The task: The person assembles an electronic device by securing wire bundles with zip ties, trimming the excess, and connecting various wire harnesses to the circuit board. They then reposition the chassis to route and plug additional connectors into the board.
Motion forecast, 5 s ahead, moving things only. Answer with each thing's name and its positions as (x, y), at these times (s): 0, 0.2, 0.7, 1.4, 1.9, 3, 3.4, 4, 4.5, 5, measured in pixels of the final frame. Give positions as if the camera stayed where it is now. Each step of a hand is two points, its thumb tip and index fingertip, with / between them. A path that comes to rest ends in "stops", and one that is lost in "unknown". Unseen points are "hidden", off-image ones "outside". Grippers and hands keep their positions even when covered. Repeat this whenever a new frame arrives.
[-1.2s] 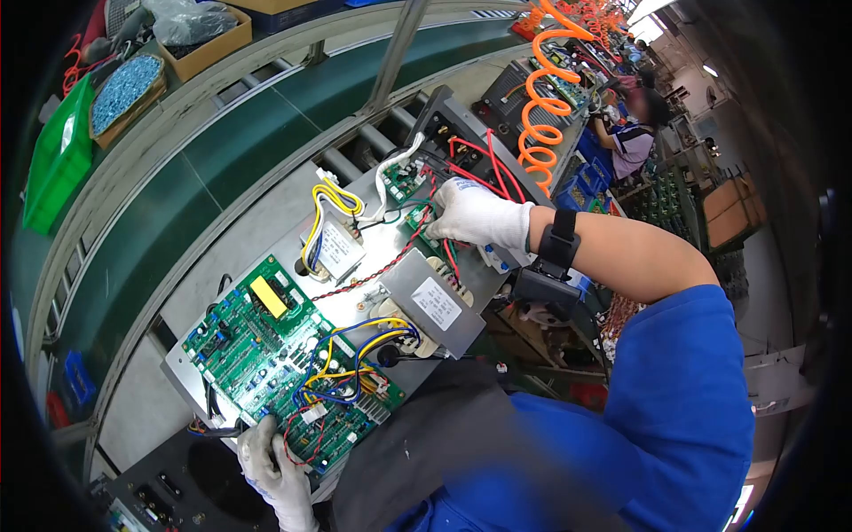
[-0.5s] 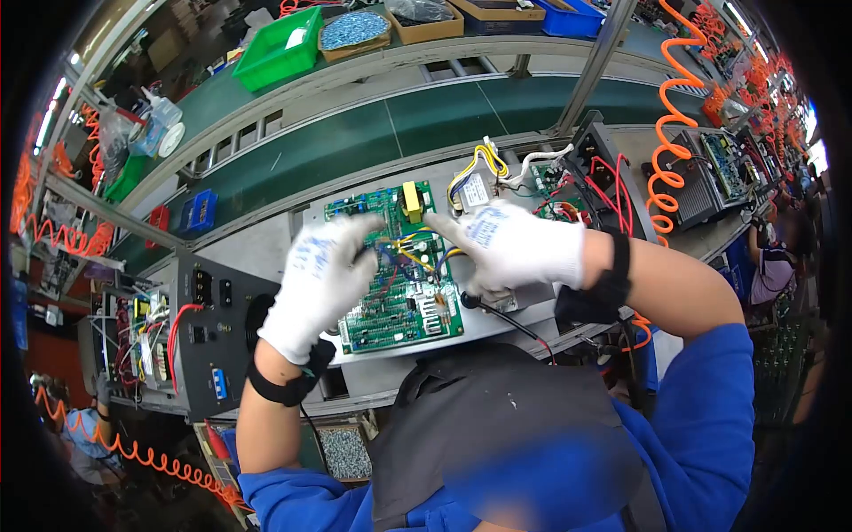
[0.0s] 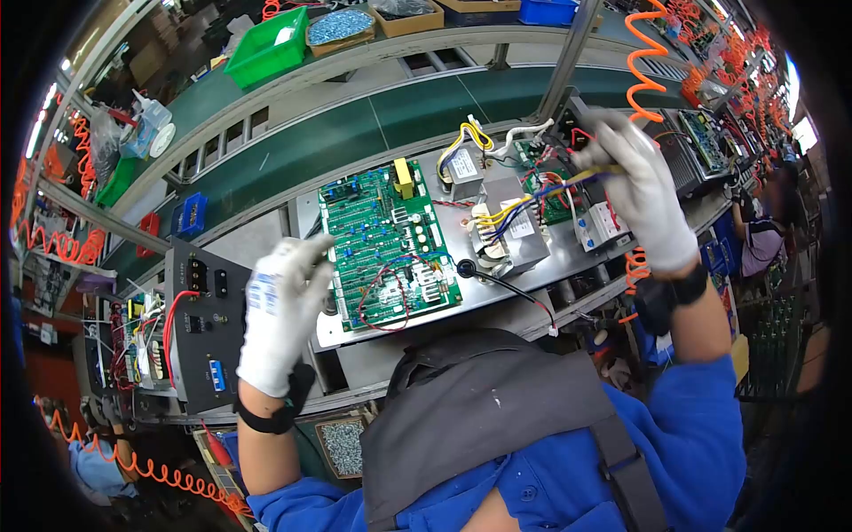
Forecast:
yellow and blue wire bundle: (539, 197) (532, 233) (507, 224) stops
black sleeved cable with white connector: (516, 290) (516, 290) (516, 290) (486, 250) (465, 223) (449, 233) (449, 233) (448, 232) hidden hidden
red and black twisted wire: (382, 303) (382, 303) (382, 303) (382, 303) (382, 303) (348, 319) (309, 312) (494, 134) (537, 178) (445, 139)
left hand: (326, 267)/(329, 241) (428, 289)/(434, 263) (452, 270)/(454, 261) (361, 293)/(353, 264) (299, 261)/(308, 252) (293, 294)/(294, 277) (149, 251)/(170, 210) (422, 237)/(404, 175) (470, 250)/(476, 239) (422, 213)/(414, 193)
right hand: (593, 136)/(575, 133) (590, 248)/(578, 260) (549, 344)/(533, 299) (411, 279)/(417, 260) (428, 192)/(440, 192) (410, 219)/(422, 198) (378, 314)/(373, 301) (494, 97)/(445, 112) (553, 136)/(501, 144) (444, 225)/(435, 200)

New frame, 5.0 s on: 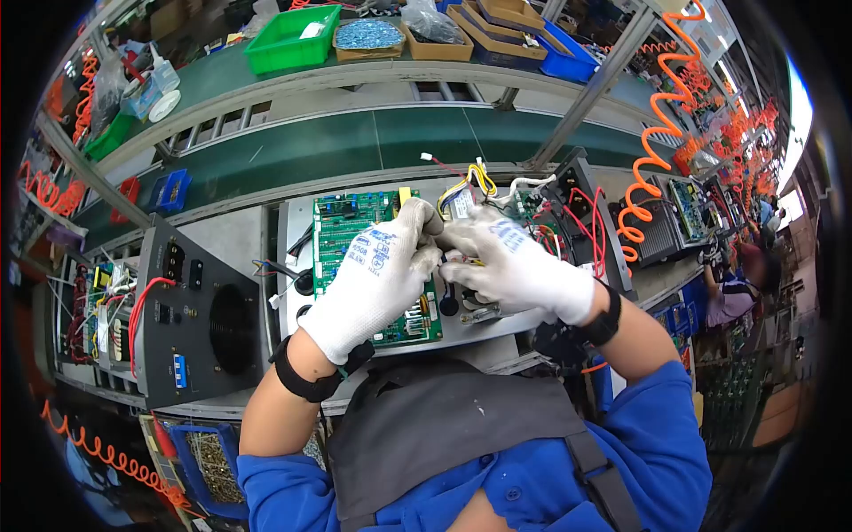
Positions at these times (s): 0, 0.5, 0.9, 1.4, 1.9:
left hand: (430, 251)/(426, 230) (366, 256)/(359, 232) (325, 312)/(322, 290) (331, 315)/(323, 290) (339, 320)/(330, 293)
right hand: (450, 267)/(444, 241) (419, 249)/(431, 250) (425, 247)/(442, 249) (425, 245)/(438, 244) (377, 197)/(384, 188)

